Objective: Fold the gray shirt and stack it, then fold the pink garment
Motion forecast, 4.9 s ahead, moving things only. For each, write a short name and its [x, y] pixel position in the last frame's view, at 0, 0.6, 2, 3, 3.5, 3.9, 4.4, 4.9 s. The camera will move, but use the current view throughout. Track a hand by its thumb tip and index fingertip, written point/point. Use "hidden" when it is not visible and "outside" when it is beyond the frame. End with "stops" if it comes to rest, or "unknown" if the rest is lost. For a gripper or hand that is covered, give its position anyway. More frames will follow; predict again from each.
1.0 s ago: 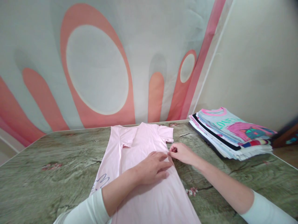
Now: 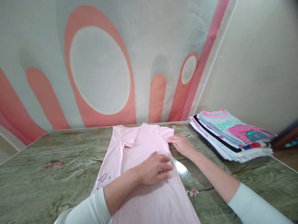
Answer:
pink T-shirt with bunny print: [146, 172] [146, 172] [144, 172] [144, 172] [159, 164] [158, 160] [158, 161] [160, 163]
left hand: [172, 177]/[175, 172] [172, 179]/[175, 172] [184, 211]/[185, 180] [130, 155]/[129, 150] [121, 141]/[123, 138] [123, 133]/[123, 133] stops
right hand: [173, 142]/[167, 144] [178, 139]/[170, 140] [154, 137]/[155, 131] [164, 132]/[165, 126] [152, 142]/[151, 137] [149, 145]/[148, 140] stops

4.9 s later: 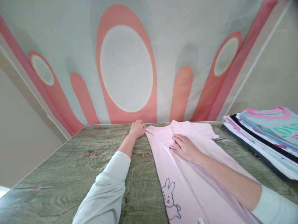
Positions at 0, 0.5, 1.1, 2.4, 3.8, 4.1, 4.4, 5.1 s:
pink T-shirt with bunny print: [191, 167] [190, 167] [182, 167] [183, 169] [182, 167] [182, 168] [183, 169] [182, 166]
left hand: [143, 128]/[145, 129] [166, 151]/[160, 139] [159, 155]/[157, 139] [166, 161]/[162, 146] [164, 161]/[163, 147] [149, 144]/[151, 141] [142, 139]/[144, 133] [146, 128]/[145, 130]
right hand: [173, 144]/[171, 138] [176, 140]/[174, 136] [166, 128]/[166, 127] [170, 148]/[170, 149] [157, 138]/[153, 134] [155, 142]/[153, 134] [155, 145]/[153, 136] [144, 151]/[143, 142]

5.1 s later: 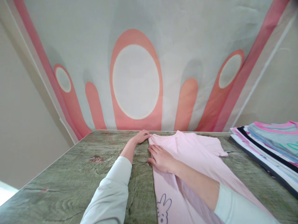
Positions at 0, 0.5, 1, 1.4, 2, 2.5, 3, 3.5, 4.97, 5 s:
left hand: [151, 136]/[150, 137] [152, 136]/[151, 137] [152, 137]/[150, 138] [152, 136]/[150, 136] [152, 136]/[148, 140] [149, 135]/[150, 133] [164, 147]/[163, 142] [157, 145]/[156, 138] [156, 145]/[157, 144] [158, 146]/[158, 145]
right hand: [149, 159]/[149, 149] [169, 138]/[168, 136] [173, 137]/[175, 138] [175, 137]/[175, 136] [175, 137]/[174, 134] [176, 138]/[175, 134] [176, 138]/[175, 133] [174, 138]/[171, 135] [171, 165]/[167, 165] [171, 165]/[167, 165]

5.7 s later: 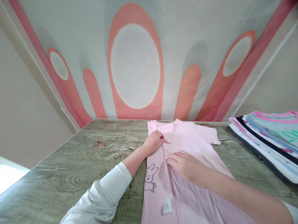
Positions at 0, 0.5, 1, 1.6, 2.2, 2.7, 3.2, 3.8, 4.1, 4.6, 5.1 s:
pink T-shirt with bunny print: [179, 164] [178, 163] [178, 163] [179, 160] [177, 161] [174, 160] [175, 163] [177, 166] [180, 167] [178, 166] [175, 163]
left hand: [165, 140]/[164, 139] [166, 140]/[166, 139] [169, 142]/[171, 140] [171, 146]/[174, 140] [170, 146]/[173, 138] [170, 143]/[170, 140] [171, 143]/[174, 135] [199, 174]/[199, 175] [223, 209]/[219, 180] [183, 155]/[188, 153] unknown
right hand: [173, 167]/[170, 168] [172, 171]/[172, 172] [213, 130]/[216, 130] [207, 132]/[207, 128] [181, 123]/[182, 119] [171, 129]/[170, 126] [209, 164]/[207, 160] outside [245, 219]/outside outside [195, 152]/[189, 144]

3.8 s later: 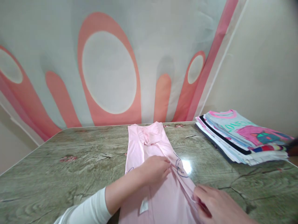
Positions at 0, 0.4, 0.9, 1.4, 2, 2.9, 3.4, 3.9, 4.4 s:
pink T-shirt with bunny print: [154, 167] [154, 167] [154, 167] [152, 165] [152, 165] [150, 164] stops
left hand: [171, 170]/[172, 171] [188, 196]/[186, 172] [159, 155]/[163, 154] unknown
right hand: [204, 205]/[201, 206] [198, 199]/[203, 204] outside [169, 152]/[164, 144] [166, 157]/[164, 144] [165, 159]/[162, 146] [165, 126]/[161, 121] [161, 125]/[160, 124] [165, 126]/[162, 123]

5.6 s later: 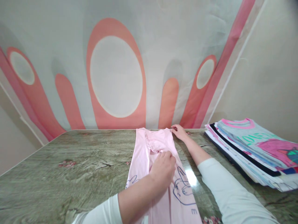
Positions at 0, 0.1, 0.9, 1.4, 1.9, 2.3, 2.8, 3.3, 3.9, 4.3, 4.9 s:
pink T-shirt with bunny print: [155, 172] [155, 173] [158, 175] [157, 173] [157, 172] [158, 172] [158, 173] [158, 173] [158, 174] [161, 179] [164, 179]
left hand: [174, 167]/[176, 165] [174, 173]/[174, 169] [168, 178]/[171, 171] [167, 176]/[171, 172] [173, 177]/[175, 171] [168, 171]/[169, 170] [162, 149]/[162, 150] [157, 146]/[159, 145] [154, 150]/[158, 149] [157, 154]/[159, 155] [144, 136]/[145, 135]
right hand: [172, 130]/[171, 128] [172, 130]/[171, 128] [171, 130]/[171, 131] [173, 130]/[172, 128] [173, 129]/[174, 126] [175, 129]/[174, 126] [172, 151]/[169, 151] [169, 155]/[168, 154] [169, 159]/[167, 155] [169, 155]/[171, 159] [167, 138]/[165, 139]

